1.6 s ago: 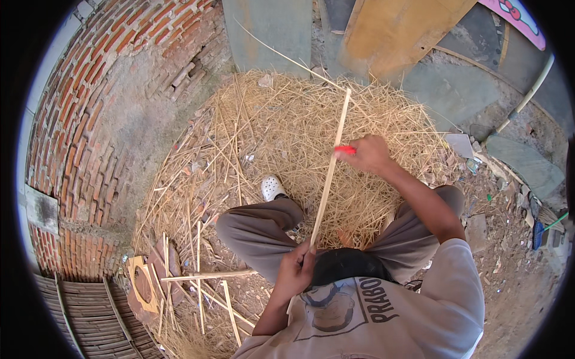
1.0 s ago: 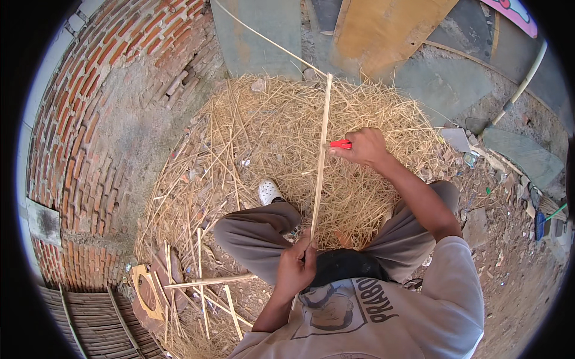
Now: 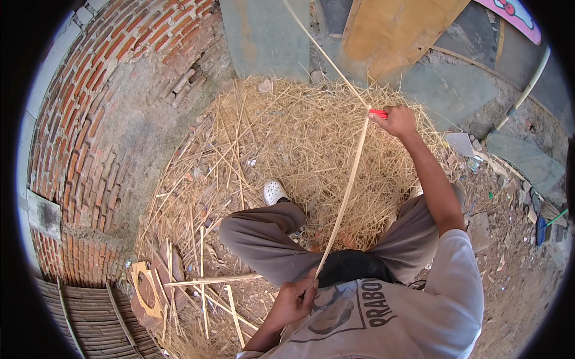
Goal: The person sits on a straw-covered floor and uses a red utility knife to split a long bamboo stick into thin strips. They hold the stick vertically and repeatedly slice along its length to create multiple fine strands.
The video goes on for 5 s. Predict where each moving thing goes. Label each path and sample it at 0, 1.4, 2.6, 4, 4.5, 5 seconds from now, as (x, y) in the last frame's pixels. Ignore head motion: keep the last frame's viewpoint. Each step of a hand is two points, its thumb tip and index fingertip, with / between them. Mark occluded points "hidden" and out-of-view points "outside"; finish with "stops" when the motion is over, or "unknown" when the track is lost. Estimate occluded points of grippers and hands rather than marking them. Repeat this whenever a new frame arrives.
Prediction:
long bamboo stick: (349, 190) (324, 166) (321, 173) (352, 154) (327, 146) (328, 145)
red utility knife: (379, 114) (335, 186) (332, 190) (373, 126) (341, 181) (337, 180)
left hand: (314, 285)/(319, 275) (321, 212)/(325, 198) (320, 219)/(323, 205) (335, 220)/(343, 210) (324, 206)/(329, 192) (326, 213)/(328, 198)
right hand: (368, 117)/(387, 120) (326, 199)/(351, 183) (325, 206)/(349, 187) (358, 120)/(352, 130) (329, 195)/(353, 181) (328, 194)/(354, 177)

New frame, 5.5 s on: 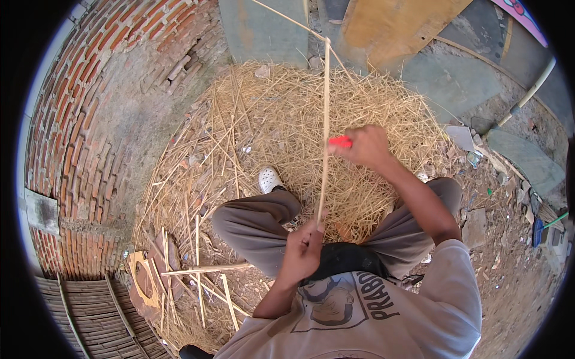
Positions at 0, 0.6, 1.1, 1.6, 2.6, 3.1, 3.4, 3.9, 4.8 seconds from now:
long bamboo stick: (326, 144) (330, 150) (347, 169) (352, 168) (320, 115) (330, 115) (329, 124) (335, 141) (356, 166)
red utility knife: (341, 142) (343, 146) (372, 102) (363, 121) (337, 169) (342, 160) (341, 155) (349, 129) (388, 110)
left hand: (324, 229)/(329, 212) (319, 242)/(324, 225) (312, 275)/(319, 259) (301, 261)/(312, 252) (312, 194)/(324, 201) (314, 202)/(321, 208) (314, 209)/(322, 215) (326, 218)/(332, 223) (320, 248)/(325, 257)
right hand: (327, 152)/(356, 148) (328, 158)/(355, 150) (360, 104)/(383, 109) (393, 84)/(407, 105) (327, 184)/(348, 168) (331, 174)/(358, 156) (330, 169)/(355, 151) (338, 140)/(361, 129) (389, 88)/(393, 115)

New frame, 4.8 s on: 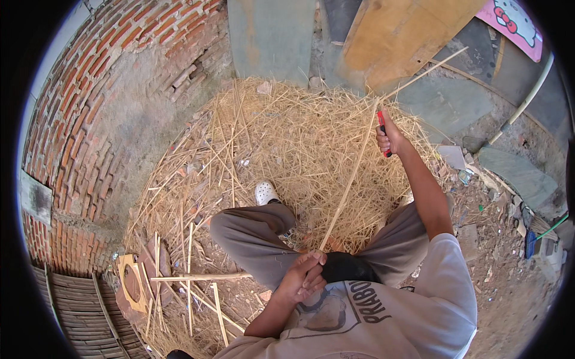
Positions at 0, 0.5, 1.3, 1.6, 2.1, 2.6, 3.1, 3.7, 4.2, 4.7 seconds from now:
long bamboo stick: (352, 178) (323, 140) (324, 144) (317, 151) (347, 175) (349, 178) (323, 180) (294, 133) (316, 135) (333, 151)
red utility knife: (383, 129) (340, 174) (336, 174) (330, 171) (365, 119) (380, 116) (397, 114) (322, 194) (329, 181) (346, 142)
left hand: (316, 253)/(321, 262) (311, 225)/(321, 234) (320, 227)/(330, 234) (318, 232)/(328, 239) (324, 264)/(333, 274) (316, 263)/(323, 273) (271, 262)/(276, 271) (297, 209)/(307, 216) (314, 212)/(323, 220) (326, 232)/(334, 239)
right hand: (385, 108)/(388, 133) (332, 183)/(346, 174) (327, 190)/(347, 171) (319, 179)/(339, 167) (357, 118)/(369, 123) (380, 98)/(383, 124) (400, 98)/(400, 119) (312, 204)/(330, 192) (320, 194)/(344, 178) (330, 155)/(352, 151)

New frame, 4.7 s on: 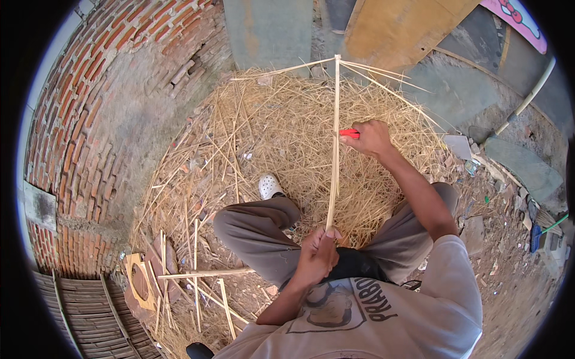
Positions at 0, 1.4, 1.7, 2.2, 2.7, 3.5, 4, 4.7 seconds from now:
long bamboo stick: (336, 145) (330, 137) (307, 126) (313, 132) (346, 160) (342, 153) (343, 157) (325, 164)
red utility knife: (349, 134) hidden (325, 193) (331, 179) (358, 125) (359, 130) (357, 131) (340, 178)
left hand: (330, 230)/(339, 237) (315, 234)/(325, 241) (311, 210)/(321, 214) (318, 218)/(324, 222) (342, 252)/(346, 253) (312, 246)/(322, 255) (330, 221)/(336, 227) (315, 198)/(325, 205)
right hand: (334, 148)/(357, 143) (346, 126)/(363, 150) (316, 208)/(338, 191) (321, 193)/(346, 177) (345, 126)/(367, 135) (343, 132)/(345, 148) (339, 136)/(348, 151) (329, 190)/(353, 178)

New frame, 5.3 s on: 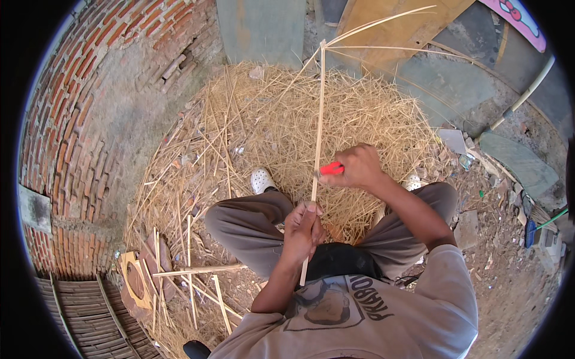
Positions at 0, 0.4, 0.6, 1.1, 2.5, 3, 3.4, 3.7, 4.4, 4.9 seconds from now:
long bamboo stick: (318, 160) (331, 175) (344, 187) (340, 183) (325, 173) (335, 180) (329, 181) (332, 171) (311, 174) (322, 188)
red utility knife: (332, 170) (356, 129) (383, 95) (383, 98) (342, 130) (352, 108) (358, 110) (362, 112) (329, 162) (341, 127)
left hand: (311, 205)/(320, 213) (315, 235)/(323, 244) (316, 260)/(323, 268) (312, 255)/(317, 262) (325, 231)/(328, 227) (329, 250)/(332, 243) (316, 252)/(321, 250) (308, 243)/(312, 243) (313, 196)/(317, 185) (321, 218)/(325, 205)
right hand: (320, 181)/(347, 168) (342, 131)/(365, 132) (370, 92)/(387, 100) (375, 88)/(381, 105) (328, 137)/(348, 135) (341, 107)/(357, 118) (357, 91)/(367, 113) (345, 114)/(346, 129) (318, 173)/(343, 166) (327, 132)/(350, 136)

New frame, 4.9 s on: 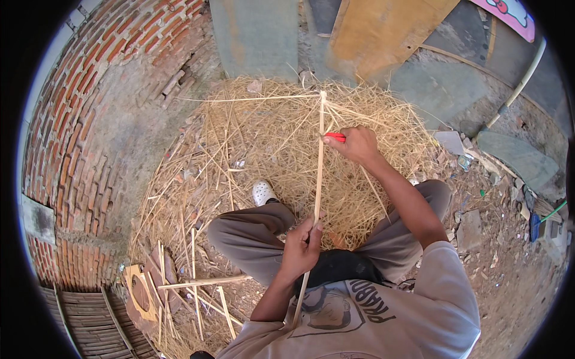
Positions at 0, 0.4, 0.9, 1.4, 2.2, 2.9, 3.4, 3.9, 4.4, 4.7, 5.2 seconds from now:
long bamboo stick: (318, 197) (317, 206) (320, 205) (328, 211) (329, 166) (306, 143) (306, 142) (318, 151) (337, 185) (333, 185) (332, 161)
red utility knife: (335, 137) (347, 118) (334, 146) (346, 119) (353, 114) (317, 192) (317, 187) (327, 165) (379, 99) (376, 113) (354, 126)
left hand: (319, 226)/(322, 214) (318, 229)/(322, 216) (321, 241)/(324, 221) (327, 247)/(331, 229) (318, 230)/(325, 218) (299, 221)/(301, 209) (298, 228)/(296, 214) (301, 242)/(298, 223) (291, 289)/(293, 273) (291, 277)/(295, 267) (306, 249)/(316, 242)
right hand: (322, 143)/(345, 146) (331, 115)/(354, 133) (322, 155)/(344, 150) (335, 120)/(356, 125) (335, 116)/(341, 126) (308, 204)/(333, 189) (306, 206)/(334, 190) (316, 174)/(342, 164) (367, 96)/(386, 108) (376, 92)/(382, 120) (336, 129)/(345, 137)

